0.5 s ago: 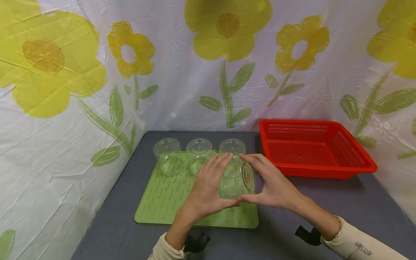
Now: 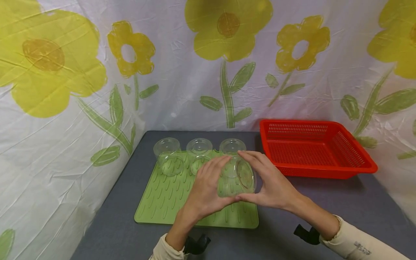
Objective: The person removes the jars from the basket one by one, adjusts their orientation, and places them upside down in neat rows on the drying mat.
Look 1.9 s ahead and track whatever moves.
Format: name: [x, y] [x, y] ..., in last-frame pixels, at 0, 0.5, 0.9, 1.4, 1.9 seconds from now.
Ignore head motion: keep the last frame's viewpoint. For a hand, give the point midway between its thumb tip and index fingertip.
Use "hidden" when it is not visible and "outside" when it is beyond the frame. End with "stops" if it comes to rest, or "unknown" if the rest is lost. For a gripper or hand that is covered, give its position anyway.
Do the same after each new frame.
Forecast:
clear plastic jar: [236, 177] [236, 171] [236, 173] [238, 176] [238, 187]
left hand: [232, 177] [228, 173] [229, 175] [221, 175] [203, 181]

